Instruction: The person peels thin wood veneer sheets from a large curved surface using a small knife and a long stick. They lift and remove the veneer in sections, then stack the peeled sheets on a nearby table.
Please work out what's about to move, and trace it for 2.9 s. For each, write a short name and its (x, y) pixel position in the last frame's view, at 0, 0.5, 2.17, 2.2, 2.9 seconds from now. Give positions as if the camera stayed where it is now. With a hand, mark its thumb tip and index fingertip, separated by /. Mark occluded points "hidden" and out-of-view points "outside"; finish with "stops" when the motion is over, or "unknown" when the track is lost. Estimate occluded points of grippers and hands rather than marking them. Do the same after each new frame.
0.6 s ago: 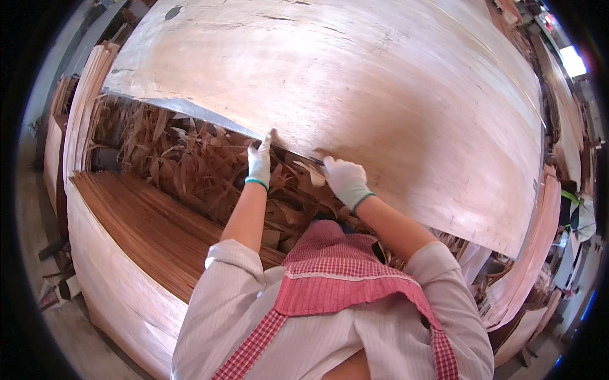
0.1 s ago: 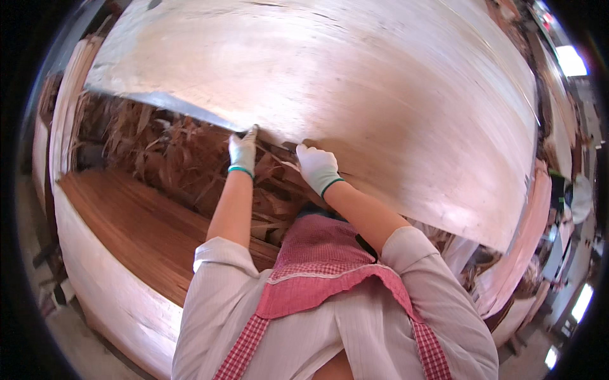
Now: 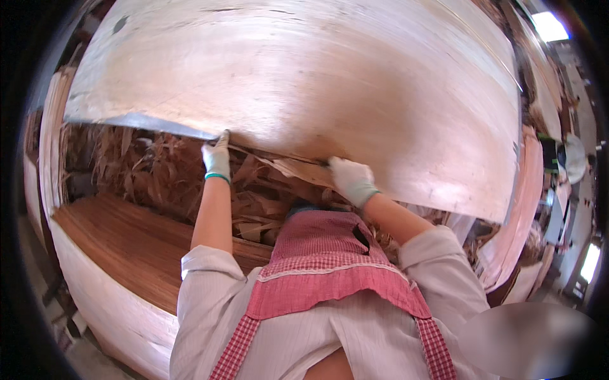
small dark knife: (326, 162) (428, 196) (492, 197) (492, 193) (419, 133)
thin wood veneer strip: (297, 169) (297, 169) (311, 209) (308, 213) (266, 145)
left hand: (226, 133)/(211, 142) (350, 179)/(352, 171) (321, 235)/(315, 235) (318, 232)/(311, 231) (284, 165)/(282, 163)
right hand: (336, 171)/(338, 167) (434, 207)/(435, 204) (486, 198)/(486, 194) (485, 195)/(484, 191) (418, 136)/(423, 132)

